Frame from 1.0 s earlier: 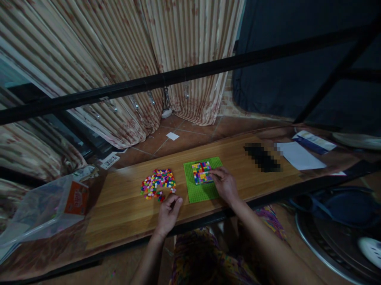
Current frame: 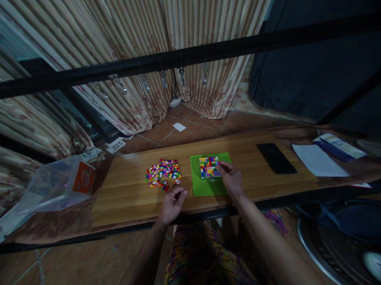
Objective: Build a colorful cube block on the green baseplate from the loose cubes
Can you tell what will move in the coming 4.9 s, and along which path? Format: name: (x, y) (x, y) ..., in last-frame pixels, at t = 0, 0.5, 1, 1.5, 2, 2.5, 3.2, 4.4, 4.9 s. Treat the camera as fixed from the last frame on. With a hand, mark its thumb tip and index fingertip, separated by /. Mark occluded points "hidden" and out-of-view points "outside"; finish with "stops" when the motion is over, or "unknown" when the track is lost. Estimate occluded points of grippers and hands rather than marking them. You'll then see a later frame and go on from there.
handful of small colorful cubes: hidden hidden hidden hidden hidden (168, 189) (178, 191) (181, 187) (181, 188)
small purple cube: hidden hidden hidden hidden hidden hidden (183, 196) (220, 167) (219, 168)
left hand: (187, 192)/(186, 197) (187, 192)/(187, 196) (166, 196)/(165, 189) (169, 191)/(168, 184) (170, 188)/(168, 187) (169, 181)/(171, 181) (171, 183)/(181, 176) (182, 180)/(187, 182) (183, 181)/(188, 182)
right hand: (217, 165)/(218, 163) (216, 166)/(217, 164) (192, 186)/(188, 182) (176, 186)/(173, 186) (177, 185)/(176, 186) (167, 191)/(162, 187) (185, 197)/(181, 193) (220, 168)/(219, 167) (220, 169)/(217, 170)

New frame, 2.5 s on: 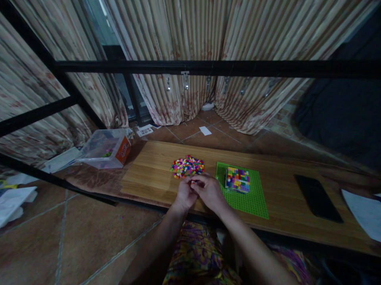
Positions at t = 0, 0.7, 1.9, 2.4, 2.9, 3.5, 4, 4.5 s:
handful of small colorful cubes: (192, 183) (204, 188) (206, 186) (206, 187) (206, 187) stops
small purple cube: hidden (209, 195) (250, 181) (249, 182) (247, 181) (250, 180) (248, 180) hidden
left hand: (194, 176)/(197, 177) (199, 178)/(211, 176) (208, 180)/(212, 183) (210, 181)/(213, 184) (210, 181)/(213, 184) (210, 181)/(214, 184) (210, 181)/(214, 184) (205, 181)/(214, 181)
right hand: (193, 185)/(189, 179) (211, 197)/(207, 192) (250, 183)/(248, 181) (250, 183)/(246, 183) (247, 181)/(245, 182) (249, 180)/(249, 180) (248, 180)/(248, 179) (220, 188)/(215, 183)

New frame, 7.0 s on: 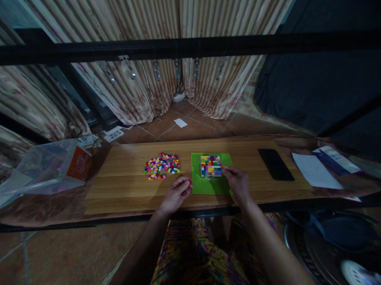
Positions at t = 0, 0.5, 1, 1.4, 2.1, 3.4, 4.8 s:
small red cube: hidden hidden hidden (190, 183) (222, 175) (221, 171) hidden
left hand: (191, 183)/(190, 182) (190, 183)/(189, 183) (191, 182)/(190, 183) (190, 181)/(189, 185) (189, 181)/(190, 184) (189, 182)/(189, 184) (175, 175)/(190, 175)
right hand: (222, 169)/(222, 167) (221, 166)/(221, 166) (223, 166)/(222, 166) (194, 184)/(190, 179) (223, 175)/(222, 175) (222, 171)/(221, 172) (196, 186)/(190, 183)

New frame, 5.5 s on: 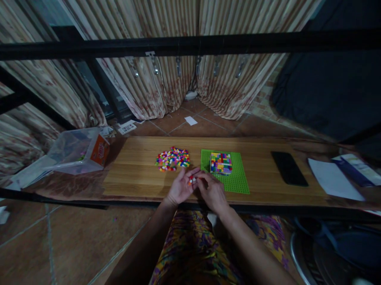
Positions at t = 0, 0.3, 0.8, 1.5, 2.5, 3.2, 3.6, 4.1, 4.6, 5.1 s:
small orange cube: (197, 179) (208, 176) (233, 170) (230, 166) (230, 163) hidden hidden hidden hidden hidden
small white cube: hidden hidden hidden hidden hidden hidden hidden (200, 178) (233, 172) (231, 168)
right hand: (200, 180)/(195, 178) (211, 178)/(206, 174) (234, 170)/(234, 171) (230, 167)/(227, 167) (230, 165)/(230, 164) (221, 174)/(217, 171) (196, 182)/(191, 179) (204, 179)/(200, 179) (235, 171)/(234, 171) (232, 170)/(233, 169)

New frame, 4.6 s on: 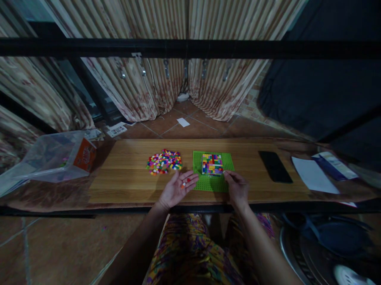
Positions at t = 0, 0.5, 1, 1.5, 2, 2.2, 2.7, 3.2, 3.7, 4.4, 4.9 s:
small red cube: hidden hidden hidden hidden hidden (188, 181) (197, 180) (221, 170) stops
right hand: (225, 172)/(225, 172) (223, 171)/(224, 170) (224, 171)/(223, 171) (224, 173)/(223, 174) (191, 181)/(187, 179) (191, 182)/(186, 181) (199, 181)/(197, 180) (223, 172)/(222, 171) (222, 172)/(221, 171) (222, 168)/(224, 167) (221, 169)/(222, 168)

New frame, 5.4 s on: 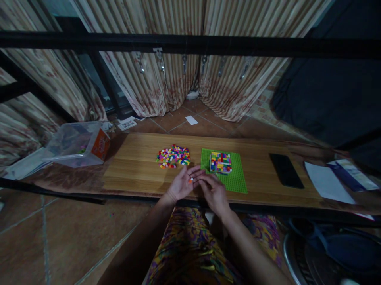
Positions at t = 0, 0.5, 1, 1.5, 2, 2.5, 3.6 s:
small white cube: (192, 179) (197, 177) (204, 175) (210, 172) (230, 167) (227, 167) hidden
left hand: (186, 166)/(200, 167) (194, 171)/(200, 168) (196, 179)/(202, 170) (191, 171)/(200, 168) (191, 170)/(201, 168) (191, 169)/(201, 168) (187, 165)/(201, 167)
right hand: (203, 181)/(198, 178) (196, 180)/(192, 180) (197, 178)/(192, 179) (211, 174)/(208, 173) (230, 169)/(228, 168) (228, 167)/(228, 166) (216, 177)/(213, 172)

